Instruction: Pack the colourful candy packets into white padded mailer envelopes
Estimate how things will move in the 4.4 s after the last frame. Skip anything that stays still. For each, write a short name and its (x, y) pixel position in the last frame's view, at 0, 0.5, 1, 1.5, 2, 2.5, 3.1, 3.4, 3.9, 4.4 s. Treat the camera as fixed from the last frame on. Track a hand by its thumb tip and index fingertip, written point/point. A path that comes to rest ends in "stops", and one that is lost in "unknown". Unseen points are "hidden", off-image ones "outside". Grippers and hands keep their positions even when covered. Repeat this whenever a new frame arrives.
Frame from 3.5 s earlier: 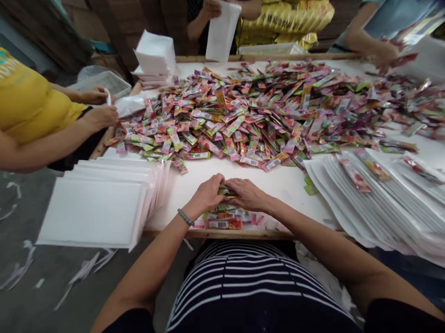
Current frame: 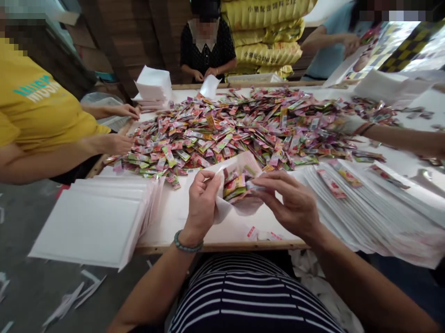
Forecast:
white padded mailer envelope: (232, 187) (203, 172) (208, 205) (212, 226) (214, 222) stops
bunch of mixed colourful candy packets: hidden hidden hidden (239, 184) (254, 190) (251, 191) (252, 194) (251, 195) (251, 198) (252, 194)
left hand: (223, 175)/(216, 179) (188, 160)/(185, 165) unknown
right hand: (259, 191)/(252, 181) (221, 181)/(227, 187) (232, 161)/(236, 163) (252, 191)/(248, 188) (275, 197)/(269, 193) (259, 196)/(258, 196) (263, 190)/(259, 183) (271, 179)/(266, 169) (269, 159)/(271, 153) (269, 176)/(273, 182)

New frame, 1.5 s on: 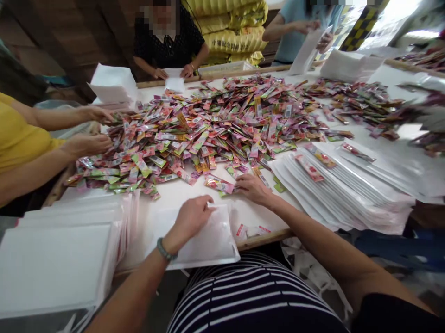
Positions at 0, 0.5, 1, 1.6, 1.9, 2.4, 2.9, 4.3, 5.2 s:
white padded mailer envelope: (198, 237) (200, 231) (200, 231) (200, 231) (200, 231) (200, 231) (200, 231) (200, 231) (181, 239)
bunch of mixed colourful candy packets: (222, 185) (238, 189) (236, 189) (237, 193) (236, 194) (236, 198) (237, 193) (241, 187) (223, 191)
left hand: (215, 208)/(215, 204) (215, 183)/(218, 181) (205, 184)/(206, 183) (220, 192)/(230, 181) (221, 194)/(230, 189) (225, 197)/(230, 195) (227, 198)/(233, 196) (232, 203)/(236, 175) (222, 239)/(224, 230)
right hand: (236, 191)/(232, 187) (259, 193)/(254, 190) (244, 194)/(243, 194) (247, 188)/(242, 180) (253, 175)/(247, 165) (248, 154)/(250, 148) (251, 172)/(256, 177) (253, 174)/(247, 164) (223, 206)/(224, 174)

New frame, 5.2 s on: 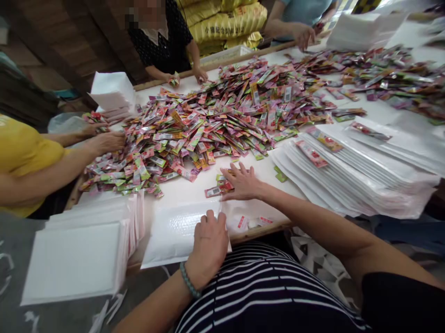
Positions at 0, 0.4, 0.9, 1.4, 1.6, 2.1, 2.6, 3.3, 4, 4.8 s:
white padded mailer envelope: (184, 233) (174, 233) (172, 232) (182, 220) (177, 219) (177, 219) (176, 220) (183, 214) (209, 162) (231, 175)
bunch of mixed colourful candy packets: (222, 186) (235, 188) (222, 192) (231, 192) (236, 192) (212, 196) (220, 204) (213, 186) (202, 160) (226, 176)
left hand: (222, 232)/(225, 224) (201, 230)/(206, 230) (201, 232)/(200, 214) (205, 221)/(207, 203) (209, 219)/(207, 204) (208, 215)/(210, 205) (204, 220)/(204, 202) (212, 201)/(212, 175) (201, 181)/(166, 153) (230, 205)/(224, 189)
right hand: (224, 200)/(223, 168) (252, 196)/(248, 184) (236, 195)/(232, 188) unknown

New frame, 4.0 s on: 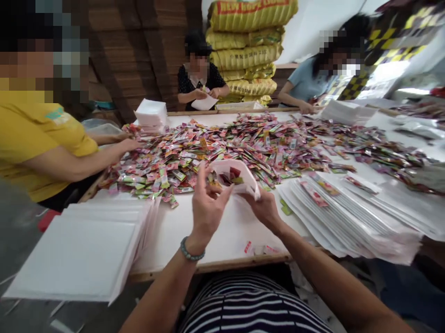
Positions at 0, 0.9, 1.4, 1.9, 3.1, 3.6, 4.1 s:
white padded mailer envelope: (233, 180) (252, 194) (258, 192) (261, 200) (260, 238) (260, 240) (261, 243)
bunch of mixed colourful candy packets: (231, 177) (248, 193) (254, 195) hidden hidden hidden hidden
left hand: (234, 191)/(207, 165) (251, 218)/(244, 204) (250, 222)/(246, 203) (257, 206)/(258, 205) (245, 196)/(246, 195) (254, 212)/(246, 203) (240, 213)/(248, 210)
right hand: (241, 195)/(242, 188) (258, 212)/(256, 207) (285, 195)/(275, 184) (259, 197)/(264, 206) (347, 191)/(331, 188) (266, 213)/(262, 210) (283, 220)/(273, 217)

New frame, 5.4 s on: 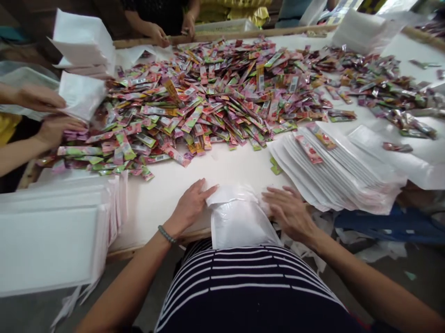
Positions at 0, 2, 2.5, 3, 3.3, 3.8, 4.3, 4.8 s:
white padded mailer envelope: (240, 218) outside hidden hidden hidden hidden hidden hidden
bunch of pink and red candy packets: hidden hidden hidden (211, 179) (211, 186) (212, 185) (191, 191) (208, 211)
right hand: (266, 208)/(253, 198) outside/(402, 28) (217, 130)/(218, 130) (229, 172)/(222, 164) (235, 173)/(232, 172) (218, 175)/(220, 178) (191, 199)/(192, 190) (205, 158)/(203, 159)

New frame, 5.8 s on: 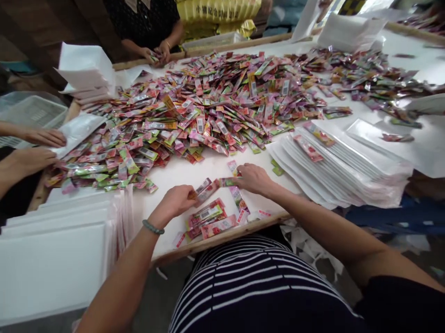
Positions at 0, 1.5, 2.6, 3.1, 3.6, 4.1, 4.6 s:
white padded mailer envelope: (50, 276) (50, 276) (50, 276) (50, 276) (32, 288) (56, 248) (155, 190)
bunch of pink and red candy packets: (210, 220) (226, 213) (214, 212) (211, 222) (212, 209) (211, 195) (224, 174)
left hand: (197, 198)/(195, 199) (218, 228)/(219, 208) (211, 221)/(207, 208) (91, 281)/(73, 264) (86, 271)/(78, 248) (77, 268)/(91, 235) (191, 207)/(195, 194)
right hand: (235, 179)/(240, 174) (245, 179)/(242, 177) (210, 220)/(202, 204) (223, 226)/(206, 215) (223, 213)/(212, 205) (221, 202)/(215, 192) (229, 185)/(224, 172)

